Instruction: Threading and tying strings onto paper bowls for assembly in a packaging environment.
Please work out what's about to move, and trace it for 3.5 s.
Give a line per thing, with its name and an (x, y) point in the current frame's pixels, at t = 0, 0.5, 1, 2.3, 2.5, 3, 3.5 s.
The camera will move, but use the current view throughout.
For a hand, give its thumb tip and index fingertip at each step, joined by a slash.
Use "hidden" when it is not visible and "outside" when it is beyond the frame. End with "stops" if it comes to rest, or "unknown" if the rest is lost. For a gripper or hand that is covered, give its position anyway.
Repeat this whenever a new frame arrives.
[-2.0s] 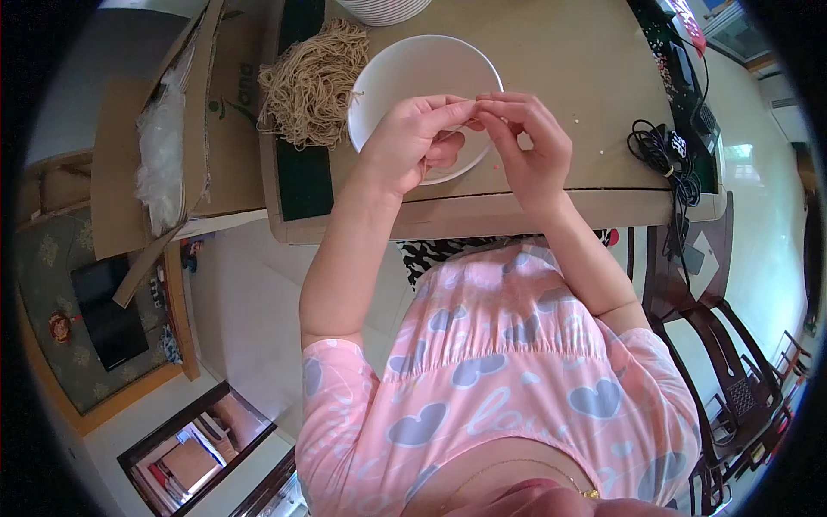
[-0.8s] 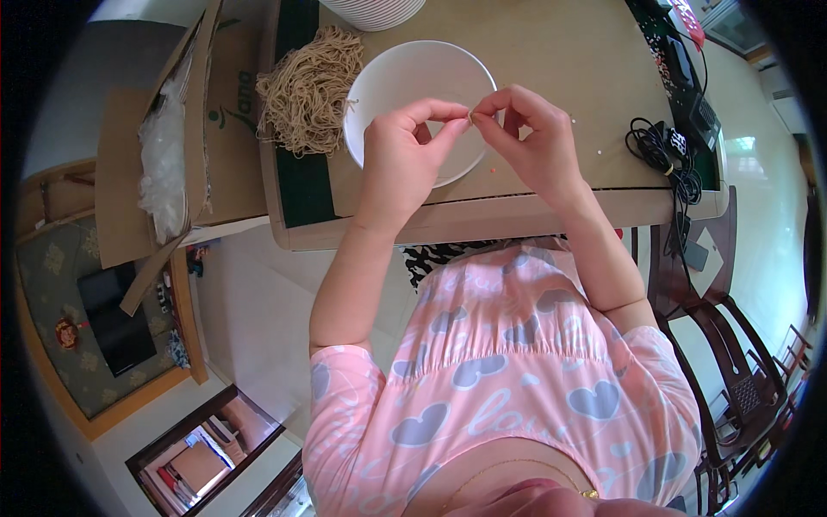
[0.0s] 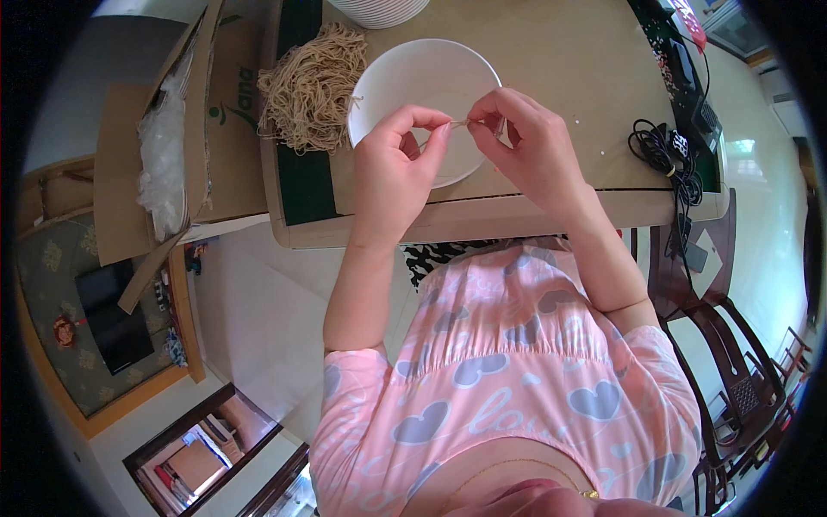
orange paper bowl with white inside: (425, 109) (425, 109) (425, 109) (425, 109) (415, 112) (431, 130) (457, 130)
piece of tan twine: (460, 123) (463, 125) (459, 123) (476, 115) (481, 107) (492, 76) (443, 54)
left hand: (444, 128)/(445, 125) (444, 129)/(444, 124) (452, 131)/(449, 121) (460, 117)/(459, 124) (454, 89)/(463, 108) (457, 85)/(461, 80) (388, 82)/(396, 85)
right hand: (477, 129)/(482, 117) (475, 125)/(477, 111) (469, 130)/(471, 120) (489, 120)/(495, 110) (501, 124)/(506, 112) (492, 92)/(484, 72) (506, 51)/(498, 53)

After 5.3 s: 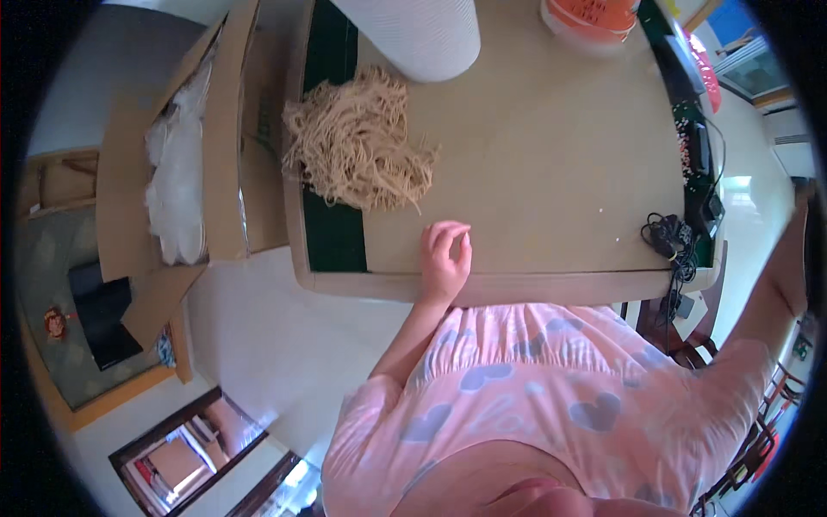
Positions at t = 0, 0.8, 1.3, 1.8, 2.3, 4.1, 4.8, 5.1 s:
left hand: (463, 237)/(464, 231) (465, 232)/(466, 225) (464, 233)/(465, 225) (459, 229)/(460, 223) (459, 231)/(461, 226) outside outside outside
right hand: (657, 5)/outside (673, 96)/(657, 67) (543, 221)/(527, 227) (587, 224)/(575, 231) (585, 248)/(598, 262) outside unknown

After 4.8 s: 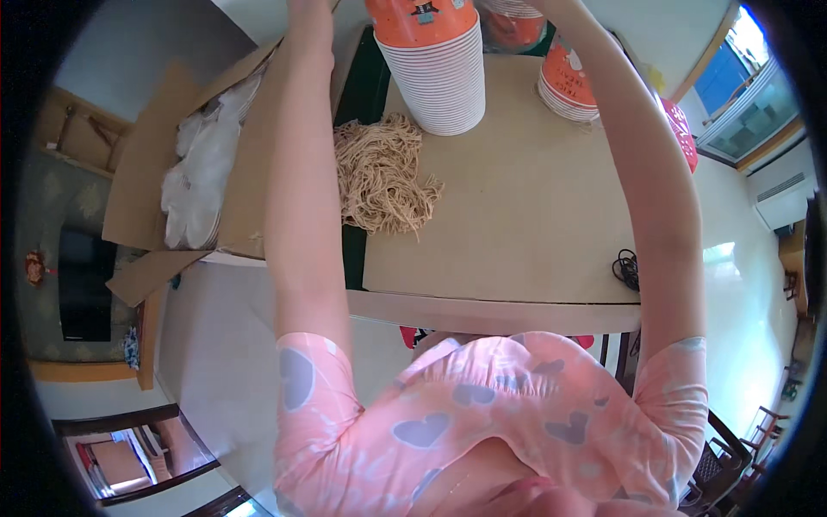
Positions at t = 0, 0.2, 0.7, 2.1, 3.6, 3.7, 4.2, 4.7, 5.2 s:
orange paper bowl with white inside: (421, 18) (421, 18) (421, 18) (421, 18) (521, 186) (520, 185) (511, 192) (495, 200) (495, 200)
piece of tan twine: hidden hidden hidden (454, 311) (528, 278) (527, 278) (525, 278) (516, 244) (500, 235)
left hand: outside outside outside (448, 352)/(443, 343) (528, 221)/(529, 204) (527, 216)/(528, 203) (522, 212)/(525, 208) (521, 208)/(523, 213) (505, 214)/(503, 214)

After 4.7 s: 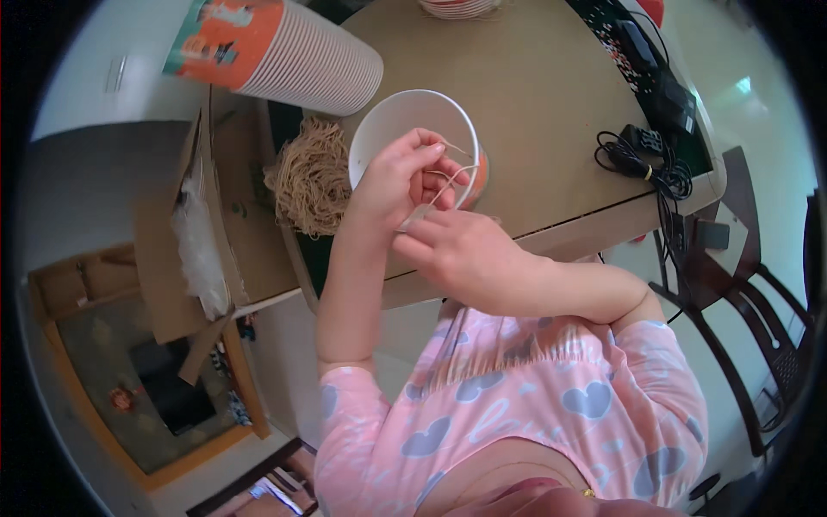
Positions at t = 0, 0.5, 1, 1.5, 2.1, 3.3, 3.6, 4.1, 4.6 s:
piece of tan twine: (442, 189) (427, 184) (436, 179) (442, 181) (449, 168) (442, 166) (445, 176) (435, 167) (437, 167)
left hand: (436, 144)/(444, 148) (418, 161)/(419, 160) (416, 178)/(410, 176) (420, 153)/(421, 151) (432, 167)/(429, 173) (430, 162)/(430, 162) (428, 155)/(438, 162) (426, 165)/(431, 164) (419, 175)/(421, 164)
right hand: (432, 263)/(416, 248) (444, 165)/(446, 151) (451, 164)/(452, 154) (452, 160)/(453, 158) (454, 148)/(452, 145) (457, 157)/(450, 151) (451, 160)/(447, 152) (449, 165)/(436, 153) (443, 167)/(443, 162)

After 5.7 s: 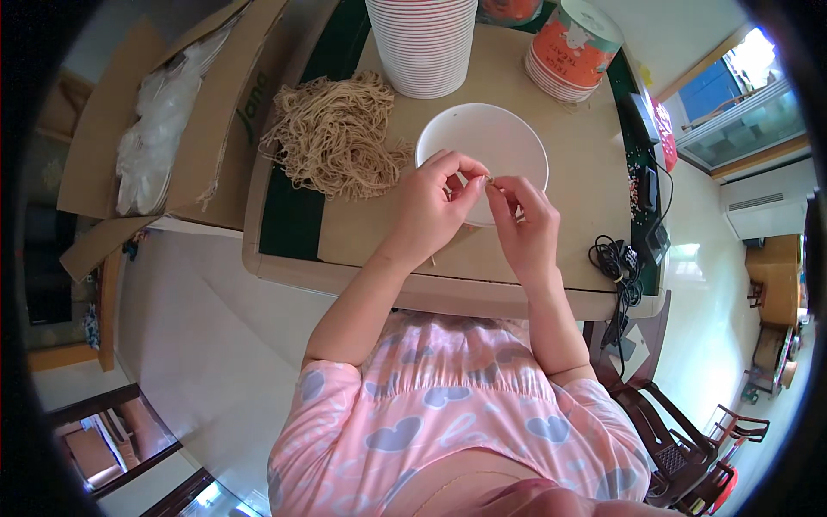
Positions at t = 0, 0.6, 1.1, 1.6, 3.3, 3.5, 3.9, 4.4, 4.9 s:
orange paper bowl with white inside: (482, 162) (482, 162) (482, 162) (482, 162) (482, 162) (482, 162) (460, 156) (499, 136) (501, 141)
piece of tan twine: (487, 181) (491, 182) (487, 182) (509, 193) (537, 231) (495, 199) (448, 140) (442, 143) (474, 140)
left hand: (480, 182)/(481, 174) (488, 179)/(487, 175) (484, 172)/(481, 172) (502, 173)/(498, 170) (551, 220)/(539, 231) (513, 171)/(503, 189) (399, 129)/(401, 140) (427, 170)/(435, 189) (452, 153)/(472, 176)
right hand: (492, 192)/(496, 189) (492, 192)/(494, 186) (495, 192)/(495, 190) (503, 189)/(500, 179) (505, 211)/(510, 208) (495, 207)/(498, 202) (538, 159)/(524, 154) (473, 97)/(475, 100) (520, 206)/(512, 194)

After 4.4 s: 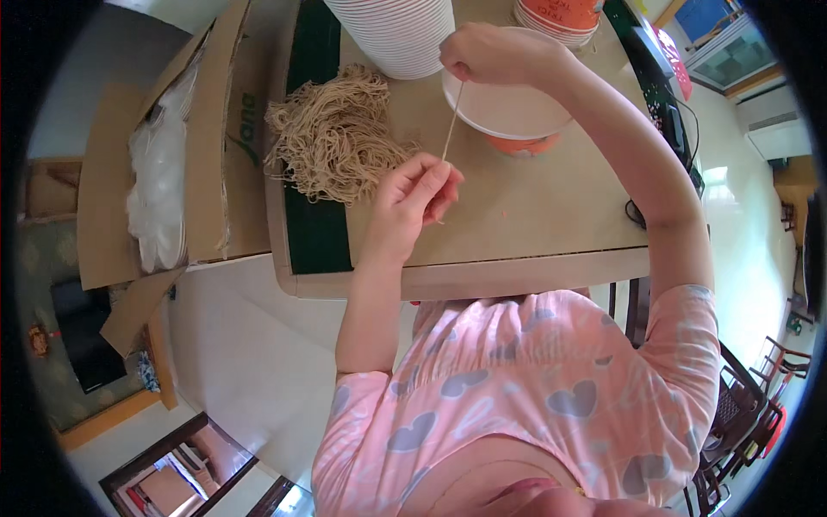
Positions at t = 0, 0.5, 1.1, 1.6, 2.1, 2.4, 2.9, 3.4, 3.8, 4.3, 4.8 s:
piece of tan twine: (451, 127) (485, 125) (549, 177) (525, 167) (533, 181) (532, 185) (533, 196) (530, 196) (536, 193) (541, 166) (534, 185)
left hand: (442, 163)/(455, 181) (464, 145)/(492, 167) (516, 196)/(522, 181) (539, 203)/(537, 199) (538, 214)/(531, 184) (519, 243)/(549, 211) (503, 240)/(508, 234) (517, 225)/(512, 225) (541, 208)/(542, 203) (538, 159)/(545, 151) (535, 150)/(532, 145)
right hand: (471, 67)/(474, 70) (549, 184)/(539, 174) (587, 197)/(579, 167) (542, 228)/(546, 183) (541, 220)/(544, 205) (543, 262)/(535, 260) (525, 247)/(526, 238) (525, 235)/(529, 227) (542, 221)/(548, 215) (547, 174)/(551, 175) (564, 165)/(569, 152)

